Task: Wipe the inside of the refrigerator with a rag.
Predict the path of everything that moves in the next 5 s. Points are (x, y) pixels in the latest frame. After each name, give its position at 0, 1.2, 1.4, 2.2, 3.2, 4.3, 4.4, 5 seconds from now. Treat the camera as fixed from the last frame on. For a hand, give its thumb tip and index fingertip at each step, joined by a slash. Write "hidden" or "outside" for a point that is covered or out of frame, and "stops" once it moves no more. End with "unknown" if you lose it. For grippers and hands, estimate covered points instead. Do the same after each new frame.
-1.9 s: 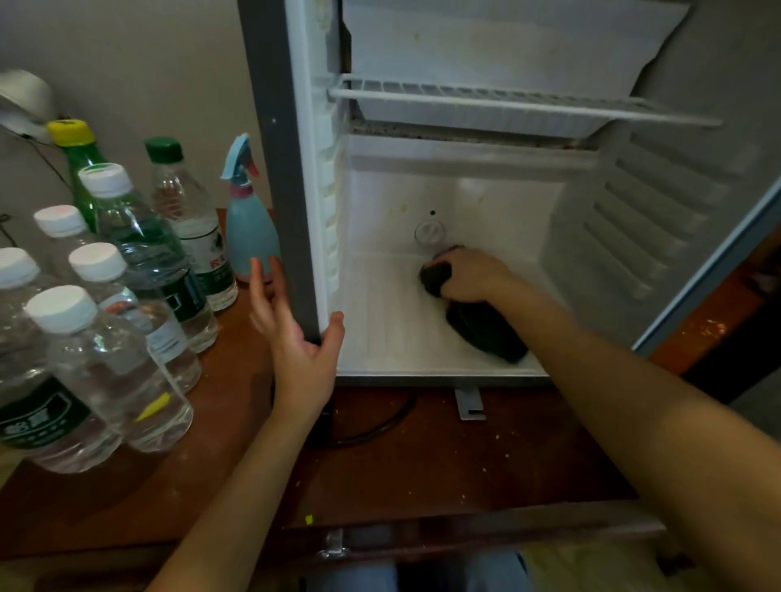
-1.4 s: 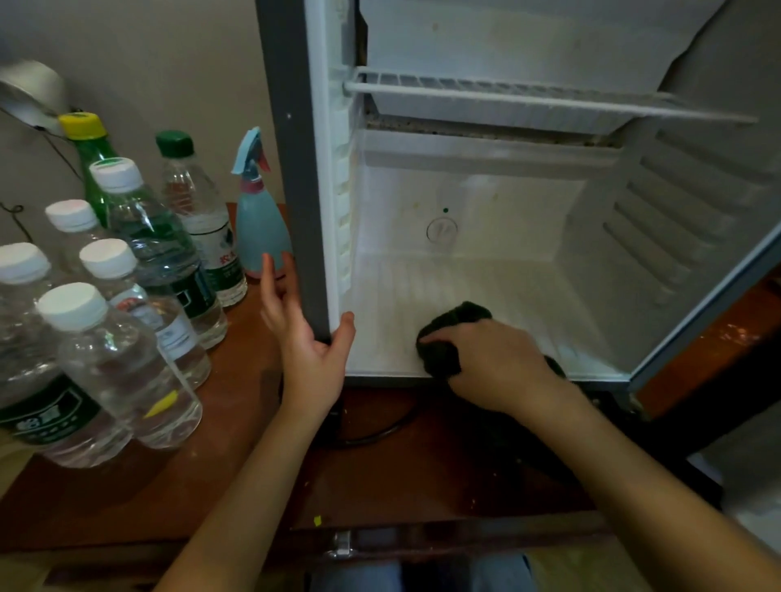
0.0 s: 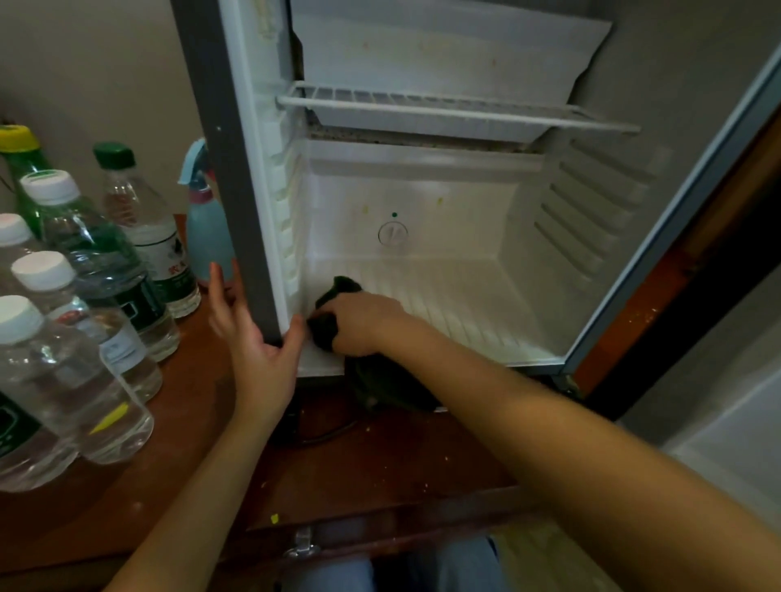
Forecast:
dark green rag: (366, 360) (518, 366) (516, 356) (364, 310) (504, 347) (343, 300) (340, 300) (347, 320)
left hand: (303, 313)/(246, 263) (303, 316)/(250, 269) (303, 315)/(253, 268) (297, 304)/(240, 257) (301, 313)/(255, 264) (220, 278)/(229, 266) (222, 281)/(233, 264) (218, 284)/(237, 271)
right hand: (329, 335)/(321, 326) (506, 354)/(488, 341) (503, 323)/(510, 329) (326, 298)/(313, 275) (497, 308)/(509, 329) (325, 258)/(329, 257) (315, 259)/(318, 255) (344, 278)/(336, 258)

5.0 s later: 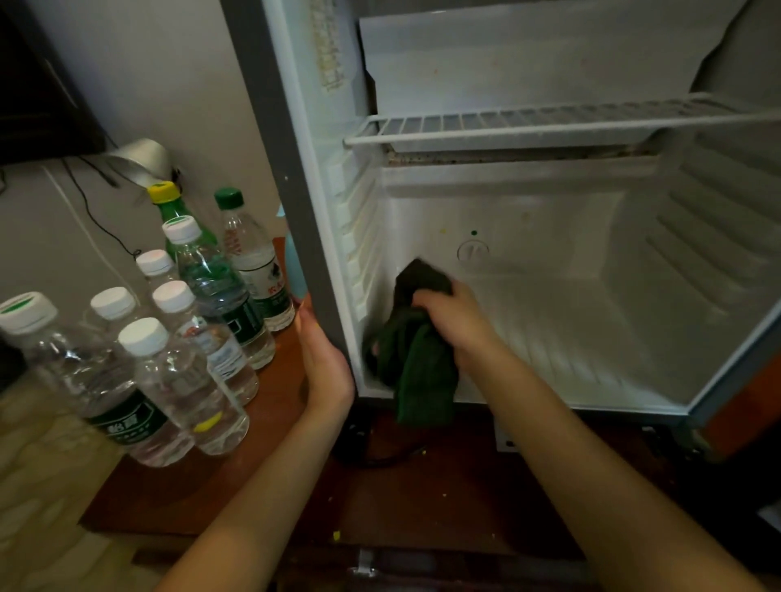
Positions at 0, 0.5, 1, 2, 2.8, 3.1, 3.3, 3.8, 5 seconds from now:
dark green rag: (417, 344) (386, 407) (400, 437) (562, 502) (557, 437) (512, 458) (480, 409) (583, 331) (651, 381)
left hand: (301, 306)/(319, 293) (304, 302)/(327, 294) (306, 293)/(320, 291) (529, 439)/(480, 381) (568, 391)/(571, 372) (519, 367)/(556, 376) (518, 354)/(524, 356) (612, 287)/(600, 283) (695, 361)/(652, 366)
right hand: (415, 302)/(409, 281) (367, 369)/(371, 307) (374, 393)/(363, 329) (543, 430)/(565, 490) (623, 414)/(597, 357) (604, 414)/(595, 341) (634, 441)/(624, 394) (622, 418)/(630, 386) (653, 428)/(633, 406)

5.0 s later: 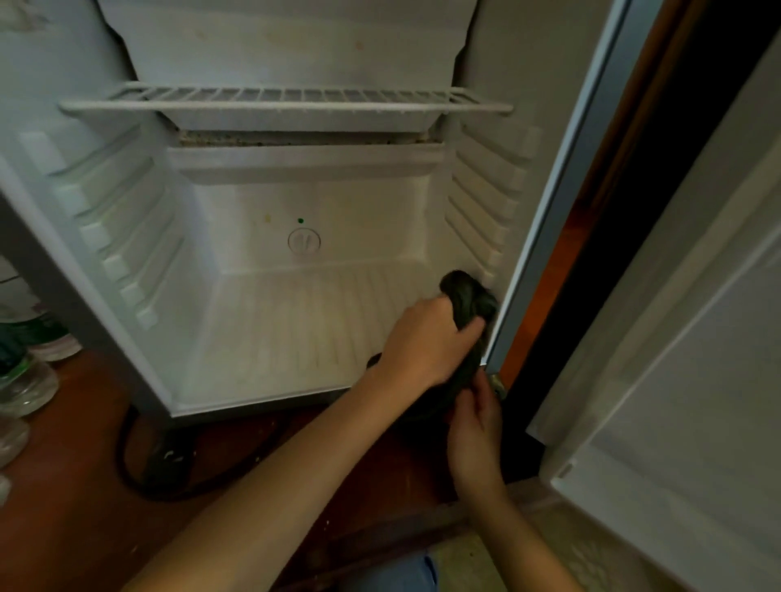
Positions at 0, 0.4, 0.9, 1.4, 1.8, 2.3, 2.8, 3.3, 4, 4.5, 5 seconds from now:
dark green rag: (454, 342) (418, 314) (405, 301) (425, 283) (447, 341) (315, 367) (377, 339) (374, 240) (390, 269) (352, 254) (346, 257)
left hand: (480, 319)/(455, 329) (444, 256)/(427, 262) (427, 253)/(417, 261) (430, 236)/(415, 226) (470, 315)/(469, 313) (287, 297)/(331, 318) (304, 292)/(300, 293) (285, 317)/(283, 293) stops
right hand: (458, 382)/(441, 366) (442, 390)/(428, 385) (434, 391)/(422, 383) (435, 390)/(422, 381) (428, 399)/(425, 411) (346, 361)/(363, 300) (370, 300)/(384, 282) (369, 235)/(415, 203) (386, 249)/(405, 214) (351, 258)/(340, 223) (333, 255)/(320, 240)

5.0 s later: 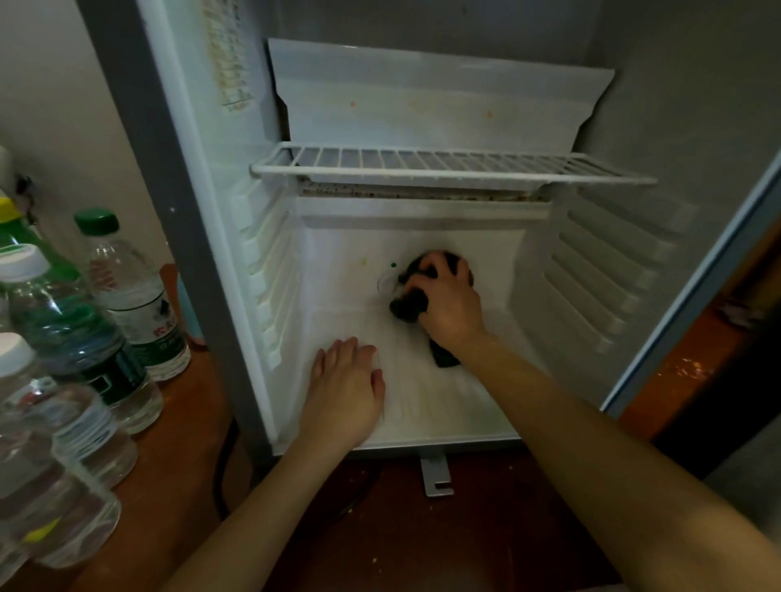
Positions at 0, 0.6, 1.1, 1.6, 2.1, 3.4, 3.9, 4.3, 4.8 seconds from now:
dark green rag: (434, 303) (466, 281) (428, 340) (351, 290) (387, 316) (463, 413) (446, 434) (481, 380) (474, 280)
left hand: (376, 363)/(372, 336) (375, 363)/(371, 337) (377, 363)/(376, 341) (377, 361)/(371, 337) (365, 365)/(374, 356) (409, 385)/(386, 359) (409, 385)/(425, 357) (448, 376)/(442, 382) (381, 369)/(373, 343)
right hand: (422, 300)/(409, 284) (463, 284)/(460, 242) (431, 302)/(428, 284) (356, 279)/(347, 249) (390, 298)/(383, 276) (544, 398)/(521, 369) (537, 376)/(521, 320) (472, 392)/(505, 337) (450, 292)/(480, 246)

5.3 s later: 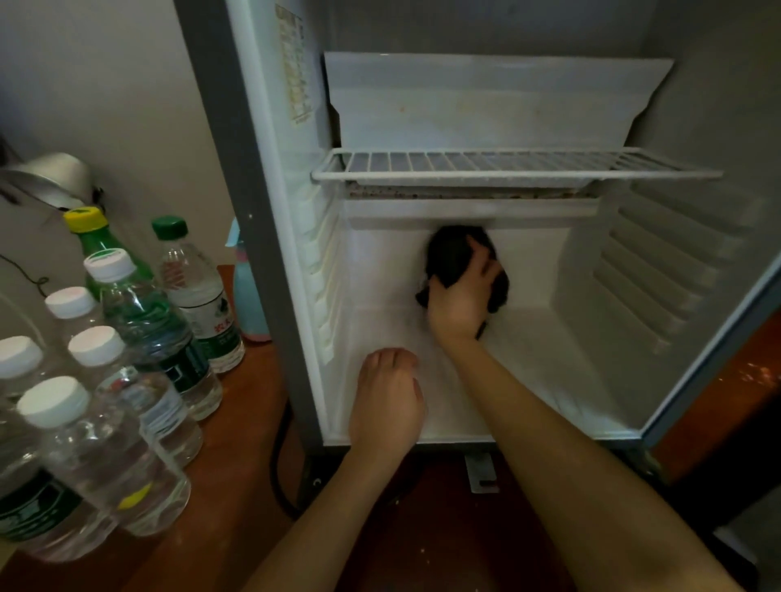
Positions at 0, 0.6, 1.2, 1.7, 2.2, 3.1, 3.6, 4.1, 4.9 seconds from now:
dark green rag: (464, 271) (446, 299) (513, 319) (569, 428) (540, 313) (417, 404) (530, 316) (437, 269) (409, 271)
left hand: (405, 369)/(415, 355) (392, 376)/(410, 358) (393, 372)/(408, 358) (395, 370)/(409, 359) (395, 366)/(406, 353) (389, 355)/(395, 332) (383, 363)/(389, 340) (383, 364)/(395, 339) (389, 375)/(404, 384)
right hand: (442, 277)/(475, 241) (431, 323)/(414, 286) (500, 308)/(510, 300) (557, 420)/(552, 384) (521, 319)/(521, 296) (410, 399)/(403, 370) (532, 301)/(557, 296) (396, 287)/(416, 236) (370, 285)/(374, 240)

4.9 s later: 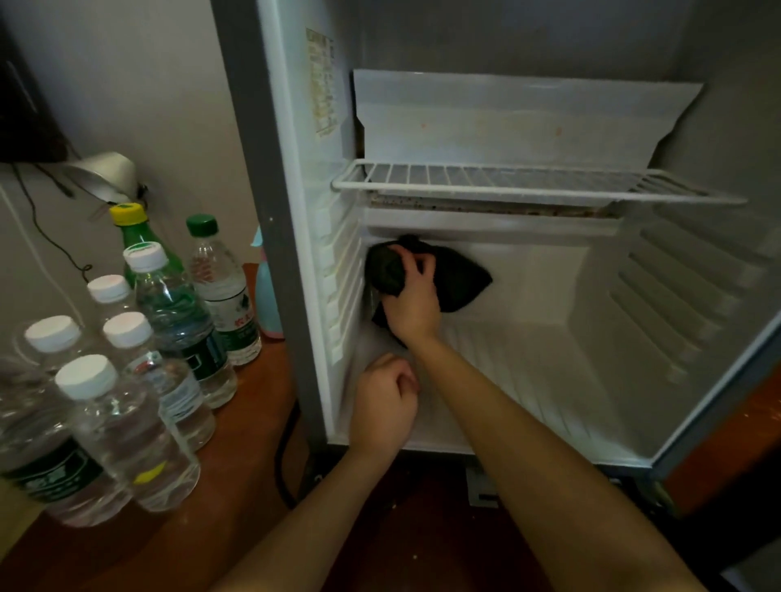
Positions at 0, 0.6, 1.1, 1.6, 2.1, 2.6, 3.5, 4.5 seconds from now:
dark green rag: (425, 281) (398, 302) (375, 342) (371, 336) (403, 393) (406, 326) (376, 347) (391, 291)
left hand: (396, 382)/(410, 391) (333, 363)/(267, 292) (338, 359)/(279, 292) (329, 355)/(282, 292) (310, 343)/(281, 289) (331, 322)/(310, 294) (324, 322)/(312, 299) (322, 323)/(305, 292)
right hand: (385, 292)/(392, 248) (392, 298)/(408, 250) (369, 340)/(366, 284) (363, 331)/(365, 279) (402, 386)/(393, 357) (395, 328)/(407, 289) (356, 335)/(354, 301) (378, 277)/(386, 236)

